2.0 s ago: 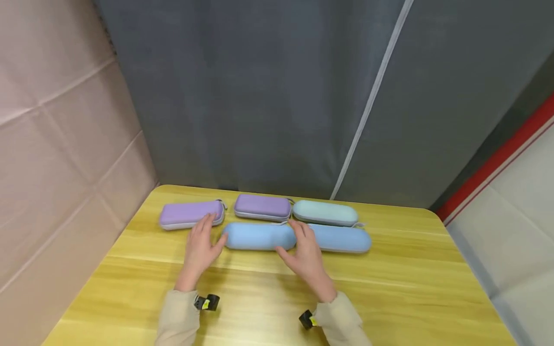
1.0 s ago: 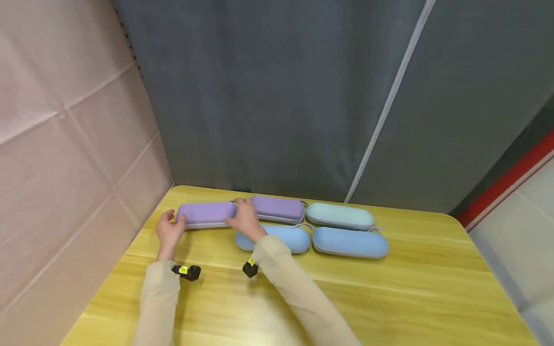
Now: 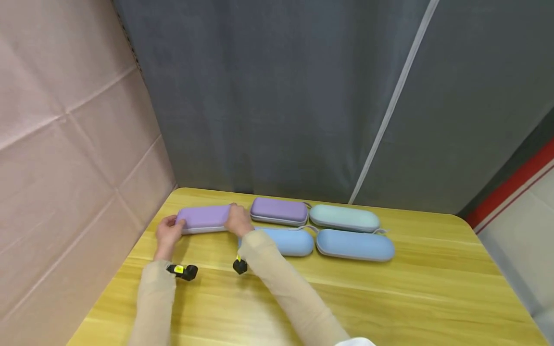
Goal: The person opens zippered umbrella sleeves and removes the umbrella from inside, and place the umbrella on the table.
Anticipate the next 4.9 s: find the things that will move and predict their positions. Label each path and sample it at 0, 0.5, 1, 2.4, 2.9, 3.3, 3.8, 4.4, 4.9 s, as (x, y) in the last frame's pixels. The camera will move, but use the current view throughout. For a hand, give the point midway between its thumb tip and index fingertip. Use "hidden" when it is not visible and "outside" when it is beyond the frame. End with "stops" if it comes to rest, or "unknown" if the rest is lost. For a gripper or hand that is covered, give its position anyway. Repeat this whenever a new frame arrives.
purple zippered umbrella case: (206, 219) (196, 232) (191, 256) (264, 289) (293, 290) stops
left hand: (175, 221) (164, 236) (157, 260) (231, 286) (262, 285) (270, 283) (275, 286) stops
right hand: (227, 218) (219, 234) (218, 260) (292, 295) (322, 297) (333, 288) (326, 277) stops

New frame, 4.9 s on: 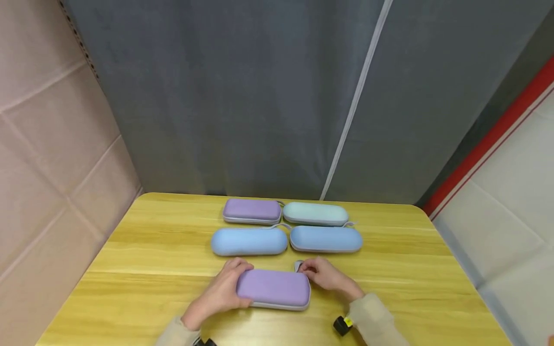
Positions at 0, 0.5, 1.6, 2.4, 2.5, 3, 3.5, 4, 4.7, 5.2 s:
purple zippered umbrella case: (274, 288) (274, 288) (274, 287) (275, 289) (276, 290) (273, 295) (270, 298) (272, 298) (274, 300) (272, 295)
left hand: (251, 287) (251, 288) (251, 292) (260, 308) (262, 309) (269, 308) (266, 267) (271, 272) (260, 277) (253, 281)
right hand: (302, 276) (307, 277) (314, 302) (297, 308) (295, 311) (290, 321) (290, 317) (294, 313) (303, 310) (311, 307)

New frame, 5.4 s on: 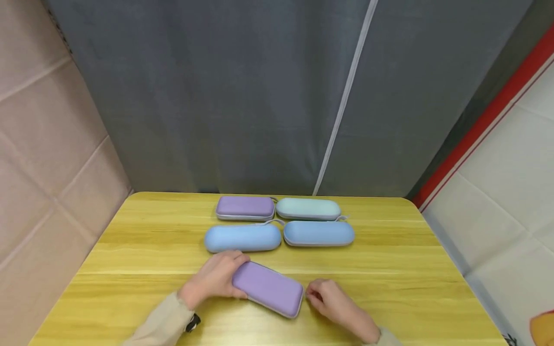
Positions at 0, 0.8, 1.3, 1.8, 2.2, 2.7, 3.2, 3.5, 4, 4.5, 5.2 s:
purple zippered umbrella case: (267, 288) (268, 277) (265, 277) (265, 276) (265, 277) (265, 278) (268, 284) (271, 290) (270, 290) (271, 290) (263, 291)
left hand: (248, 281) (247, 282) (241, 281) (242, 281) (241, 281) (241, 281) (245, 276) (252, 268) (271, 264) (278, 274) (257, 270)
right hand: (307, 300) (304, 302) (300, 302) (275, 307) (257, 309) (284, 273) (294, 293) (295, 305) (288, 317) (295, 299) (279, 276)

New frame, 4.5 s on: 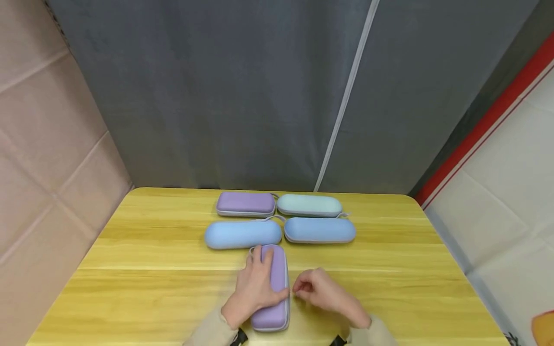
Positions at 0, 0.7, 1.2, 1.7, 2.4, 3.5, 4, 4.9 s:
purple zippered umbrella case: (271, 287) (263, 288) (260, 288) (259, 288) (259, 288) (212, 289) (171, 297) (112, 276)
folded purple umbrella: hidden (274, 292) (269, 288) (268, 288) (272, 288) (350, 281) (388, 292) (430, 291)
left hand: (279, 271) (257, 267) (248, 272) (248, 275) (247, 275) (191, 272) (146, 281) (103, 264)
right hand: (295, 297) (280, 274) (267, 267) (265, 266) (270, 265) (355, 259) (393, 271) (431, 269)

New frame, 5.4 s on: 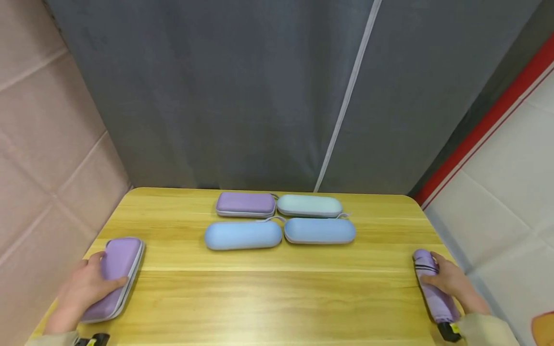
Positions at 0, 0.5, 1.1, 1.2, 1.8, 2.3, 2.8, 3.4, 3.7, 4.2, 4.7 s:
light blue zippered umbrella case: (243, 235) (243, 235) (243, 235) (243, 235) (243, 235) (244, 233) (244, 242) (252, 253) stops
left hand: (109, 267) (108, 264) (180, 243) (189, 240) (209, 234) (212, 233) (212, 241) (220, 253) (229, 257) (231, 257) (226, 256)
right hand: (430, 267) (424, 262) (329, 248) (315, 246) (272, 235) (271, 232) (272, 241) (279, 254) (287, 243) stops

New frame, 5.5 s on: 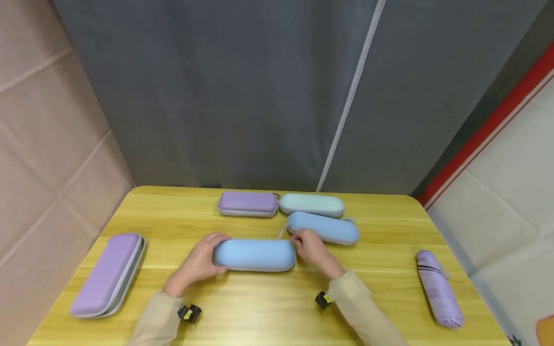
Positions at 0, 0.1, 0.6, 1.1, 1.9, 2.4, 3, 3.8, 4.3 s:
light blue zippered umbrella case: (255, 255) (254, 254) (253, 255) (251, 254) (253, 260) (253, 262) (248, 267) (252, 271) (257, 272)
left hand: (228, 255) (228, 255) (226, 258) (225, 263) (233, 283) (239, 287) (256, 235) (247, 242) (240, 247)
right hand: (292, 244) (295, 246) (299, 257) (288, 264) (270, 274) (269, 272) (266, 269) (271, 271) (281, 276)

